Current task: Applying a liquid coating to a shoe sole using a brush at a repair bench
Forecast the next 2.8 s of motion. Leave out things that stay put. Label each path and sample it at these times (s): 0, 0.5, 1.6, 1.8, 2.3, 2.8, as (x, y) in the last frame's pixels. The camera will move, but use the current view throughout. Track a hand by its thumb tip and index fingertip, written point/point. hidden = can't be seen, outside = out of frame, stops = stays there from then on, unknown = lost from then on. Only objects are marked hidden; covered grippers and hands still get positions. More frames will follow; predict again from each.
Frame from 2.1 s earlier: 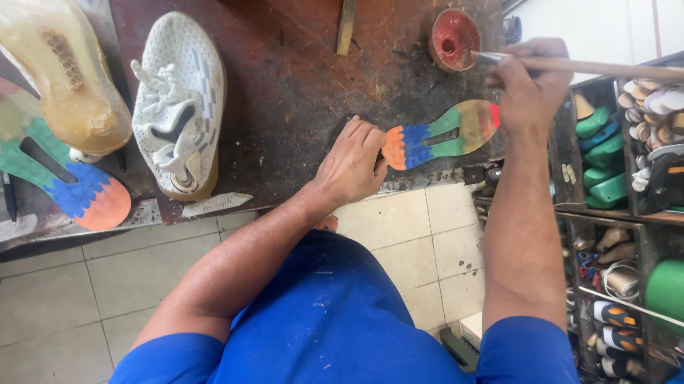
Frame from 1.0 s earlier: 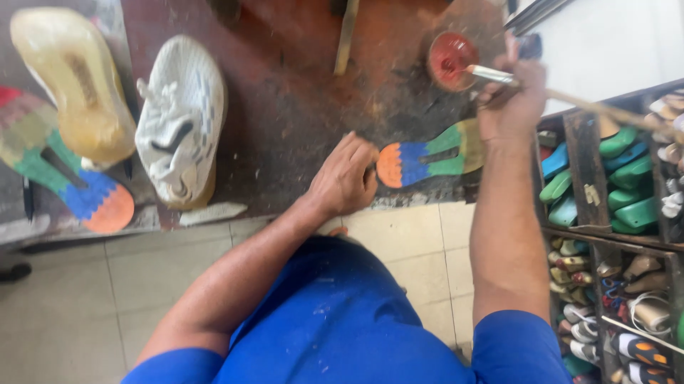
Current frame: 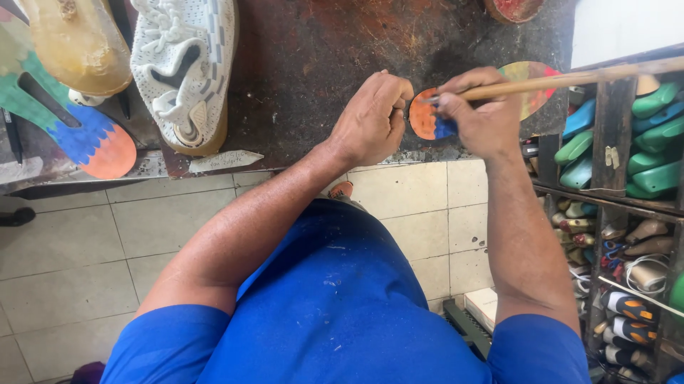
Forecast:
long wooden-handled paintbrush: (561, 81) (572, 88) (568, 108) (564, 144) (577, 126) (569, 96)
right hand: (440, 94)/(453, 91) (471, 79)/(481, 84) (445, 125)/(460, 126) (426, 134)/(440, 140) (471, 86)/(483, 91) (438, 108)/(450, 109)

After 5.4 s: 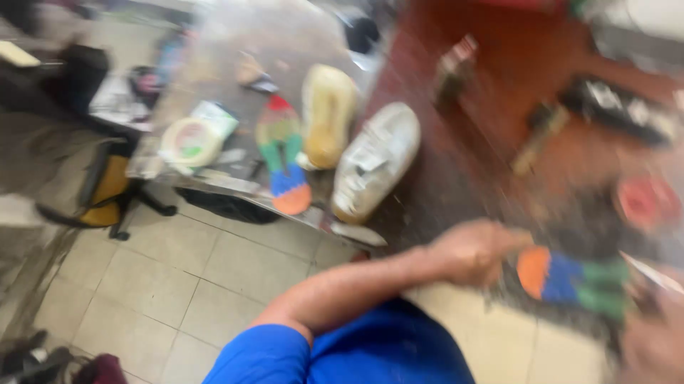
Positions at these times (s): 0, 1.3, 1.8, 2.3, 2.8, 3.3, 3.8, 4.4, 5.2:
long wooden-handled paintbrush: (660, 278) outside outside outside outside outside outside outside outside
left hand: (496, 261)/(533, 246) (519, 273)/(545, 245) (518, 272)/(543, 244) (518, 272)/(542, 244) (519, 272)/(542, 244) (516, 270)/(540, 244) (514, 270)/(542, 243) (512, 270)/(542, 243) (517, 279)/(547, 245)
right hand: (645, 279)/(655, 276) (595, 305)/(615, 314) (614, 303)/(632, 311) (609, 296)/(624, 305) (585, 305)/(593, 310) (592, 271)/(608, 281) (567, 257)/(582, 263) (590, 309)/(591, 305) (595, 316)/(599, 326)

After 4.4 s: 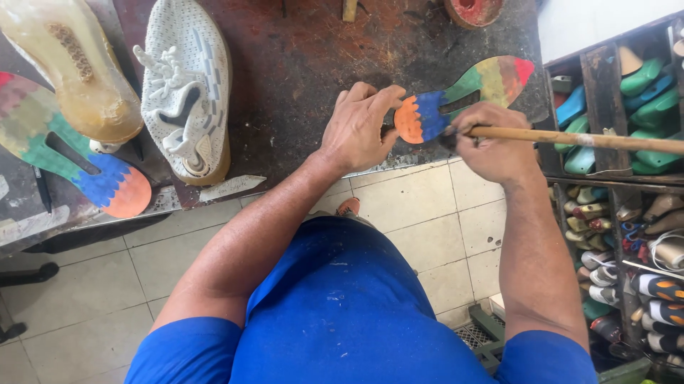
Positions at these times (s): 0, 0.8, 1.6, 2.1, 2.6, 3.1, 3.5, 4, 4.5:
long wooden-handled paintbrush: (566, 139) (571, 212) (674, 123) outside outside outside (651, 34) (667, 51) (666, 50)
left hand: (390, 135)/(402, 94) (398, 141)/(406, 94) (387, 127)/(396, 82) (390, 122)/(398, 83) (392, 115)/(391, 85) (419, 137)/(411, 96) (426, 149)/(432, 95) (425, 144)/(429, 92) (423, 145)/(427, 93)
right hand: (462, 133)/(460, 131) (467, 136)/(472, 143) (582, 87)/(599, 86) outside outside outside/(629, 21) (542, 60)/(553, 53) (548, 62)/(561, 61) (541, 58)/(562, 52)

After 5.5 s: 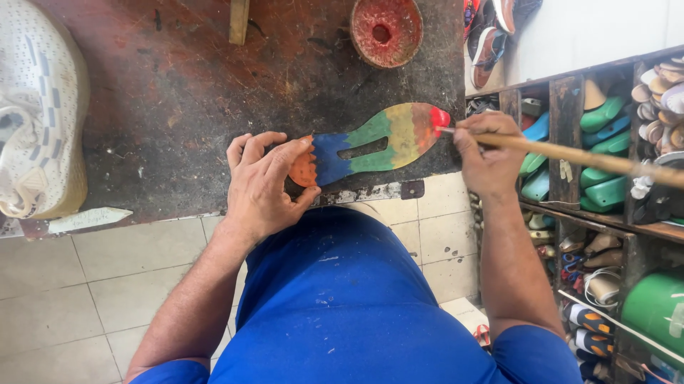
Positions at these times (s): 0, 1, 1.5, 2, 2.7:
long wooden-handled paintbrush: (564, 153) (567, 127) (563, 126) (556, 121) (576, 122)
multicolored slotted shoe sole: (367, 146) (366, 148) (366, 148) (369, 147) (384, 144)
left hand: (312, 189)/(308, 140) (309, 189)/(304, 144) (309, 188)/(303, 141) (312, 201)/(300, 143) (395, 171)/(378, 119)
right hand: (451, 134)/(463, 141) (463, 104)/(478, 110) (465, 106)/(482, 108) (494, 113)/(508, 116) (491, 164)/(502, 163)

